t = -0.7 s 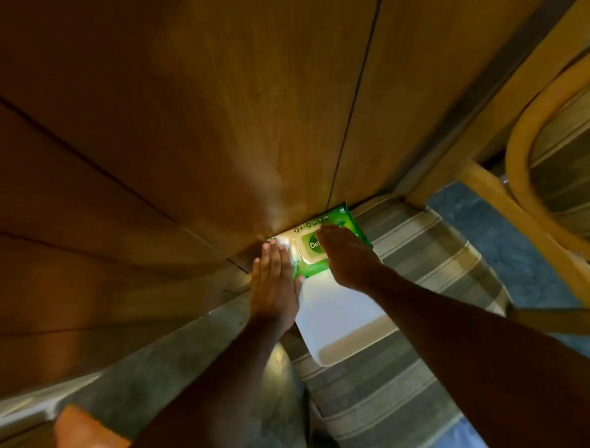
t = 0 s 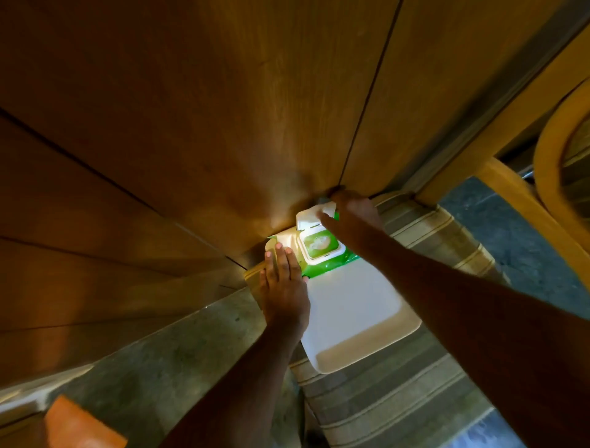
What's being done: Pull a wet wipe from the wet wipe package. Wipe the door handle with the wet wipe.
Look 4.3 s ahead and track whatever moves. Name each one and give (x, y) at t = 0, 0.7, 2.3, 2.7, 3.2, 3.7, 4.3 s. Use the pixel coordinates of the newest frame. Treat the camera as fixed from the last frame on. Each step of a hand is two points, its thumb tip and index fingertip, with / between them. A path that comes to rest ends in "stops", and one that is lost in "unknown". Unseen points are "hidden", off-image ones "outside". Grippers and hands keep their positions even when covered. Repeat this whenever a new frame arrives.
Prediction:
right hand: (322, 213)/(339, 204) (334, 225)/(334, 233) unknown

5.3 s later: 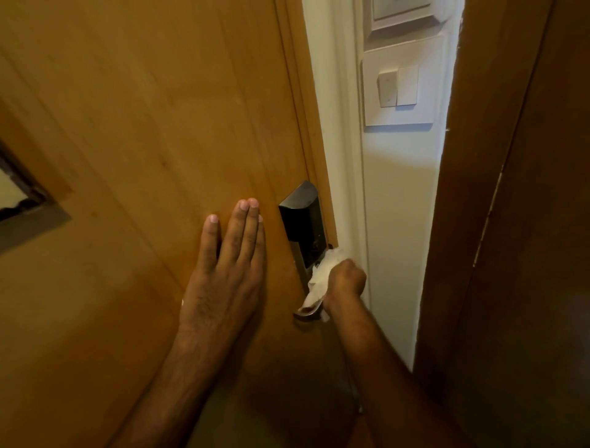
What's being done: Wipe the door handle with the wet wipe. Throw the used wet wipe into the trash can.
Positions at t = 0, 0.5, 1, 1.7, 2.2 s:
white wet wipe: (322, 280) (308, 362) outside hidden outside
left hand: (259, 261)/(257, 212) (258, 258)/(255, 210) (448, 266)/(430, 216) outside outside
right hand: (347, 263)/(337, 266) (317, 335)/(317, 339) outside unknown

